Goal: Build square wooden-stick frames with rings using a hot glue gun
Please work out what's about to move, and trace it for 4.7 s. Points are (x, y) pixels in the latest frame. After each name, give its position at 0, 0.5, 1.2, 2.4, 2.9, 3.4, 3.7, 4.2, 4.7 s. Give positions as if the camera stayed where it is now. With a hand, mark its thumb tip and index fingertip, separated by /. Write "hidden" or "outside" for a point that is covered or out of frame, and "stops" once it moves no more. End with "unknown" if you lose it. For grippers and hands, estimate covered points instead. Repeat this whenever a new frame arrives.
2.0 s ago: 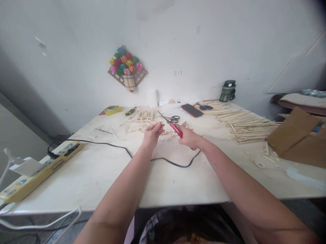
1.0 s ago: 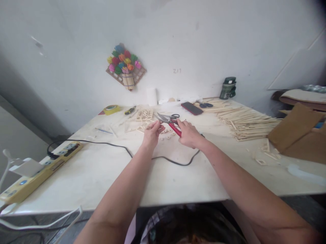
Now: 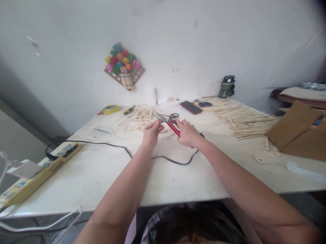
red-handled pruning shears: (169, 121) (169, 122) (183, 111) (206, 128) stops
square wooden-stick frame: (140, 126) (140, 126) (140, 126) (140, 126) (140, 126) (140, 126) (144, 127) (147, 127) (151, 123)
small square wooden ring: (159, 121) (159, 122) (161, 122) (159, 124) (172, 128) (174, 132) (175, 138) (174, 144) (174, 143)
left hand: (159, 122)/(159, 121) (159, 121)/(160, 121) (160, 122)/(161, 122) (161, 124)/(160, 123) (170, 131)/(168, 123) (160, 124)/(159, 125) (143, 130)/(141, 132) (142, 134)/(141, 132) (144, 127)/(144, 128)
right hand: (180, 136)/(176, 119) (180, 137)/(175, 121) (185, 125)/(188, 113) (204, 131)/(206, 122) (173, 129)/(170, 126) (175, 132)/(174, 133) (175, 139)/(176, 142) (176, 141)/(175, 143) (176, 138)/(176, 141)

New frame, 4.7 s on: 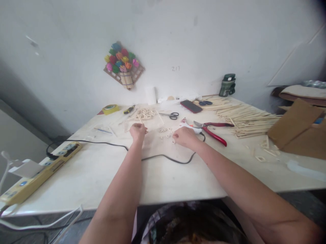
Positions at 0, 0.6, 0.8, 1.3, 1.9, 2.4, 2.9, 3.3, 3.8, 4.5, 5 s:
square wooden-stick frame: (151, 122) (168, 122) (170, 118) (169, 118) (161, 113) (163, 117) (165, 119) (166, 121) (168, 123) stops
white hot glue gun: (191, 127) hidden hidden hidden (186, 128) (186, 127) (188, 118) (188, 123) (185, 127) stops
left hand: (144, 126)/(144, 127) (157, 121)/(155, 124) (155, 120)/(155, 122) (157, 122)/(157, 125) (152, 121)/(154, 123) (154, 121)/(156, 124) (155, 123)/(157, 124) (156, 123)/(158, 125) (157, 124)/(159, 126) stops
right hand: (176, 137)/(176, 140) (175, 125)/(177, 131) (176, 124)/(178, 128) (179, 118)/(178, 124) (191, 130)/(190, 125) (190, 131)/(190, 126) (185, 123)/(189, 124) (186, 120)/(184, 125) (184, 123)/(183, 132) (184, 124)/(185, 133) (183, 124)/(185, 134)

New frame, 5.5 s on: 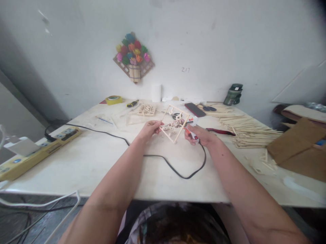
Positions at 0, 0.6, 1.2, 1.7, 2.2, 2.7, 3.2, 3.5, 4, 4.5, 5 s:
white hot glue gun: (191, 127) (191, 127) (191, 127) (191, 127) (192, 126) (191, 127) (189, 132) (189, 133) (189, 133) (187, 136) (187, 136)
right hand: (187, 126)/(188, 136) (187, 126)/(188, 136) (186, 126)/(187, 136) (186, 126)/(186, 136) (186, 126)/(188, 134) (187, 131)/(192, 130) (191, 135)/(189, 131) (192, 136)/(189, 130) (194, 131)/(190, 127) (183, 131)/(180, 132) (174, 141)/(172, 142)

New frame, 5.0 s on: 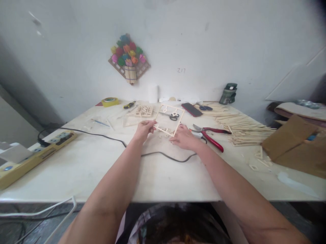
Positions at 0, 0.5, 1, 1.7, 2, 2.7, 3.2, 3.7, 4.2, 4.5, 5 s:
square wooden-stick frame: (169, 120) (169, 120) (173, 124) stops
small square wooden ring: (172, 141) (174, 137) (178, 126) (178, 124) stops
right hand: (172, 142)/(170, 142) (173, 138)/(172, 138) (173, 131)/(176, 131) (174, 130)/(175, 127) (174, 129)/(176, 126) (173, 131)/(174, 129) (171, 132)/(173, 128) (172, 132)/(174, 130) stops

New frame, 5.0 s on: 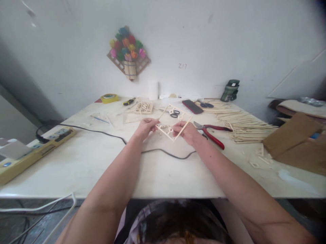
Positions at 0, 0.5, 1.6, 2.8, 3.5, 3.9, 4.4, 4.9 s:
square wooden-stick frame: (173, 122) (172, 122) (173, 123) (179, 128) (179, 128) (178, 128) (175, 125) (173, 122)
small square wooden ring: (180, 119) (180, 119) (181, 118) (187, 124) (186, 125) (185, 125) (182, 120) (179, 116)
left hand: (159, 120)/(159, 124) (159, 120)/(159, 124) (160, 121)/(160, 124) (164, 124)/(164, 127) (164, 124)/(163, 127) (164, 125)/(163, 128) (162, 122)/(161, 125) (159, 121)/(159, 124)
right hand: (172, 128)/(174, 128) (172, 128)/(173, 128) (173, 128)/(174, 127) (169, 127)/(170, 126) (169, 128)/(170, 126) (168, 127)/(170, 126) (173, 124)/(175, 123) (172, 139)/(171, 137)

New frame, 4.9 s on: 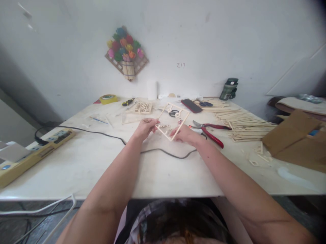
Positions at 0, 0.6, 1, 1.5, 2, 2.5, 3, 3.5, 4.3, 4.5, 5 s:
white hot glue gun: hidden (183, 131) (186, 129) (191, 121) (189, 122) stops
right hand: (172, 138)/(171, 137) (181, 127)/(178, 128) (190, 133)/(189, 128) (185, 122)/(185, 127) (182, 127)/(183, 131) stops

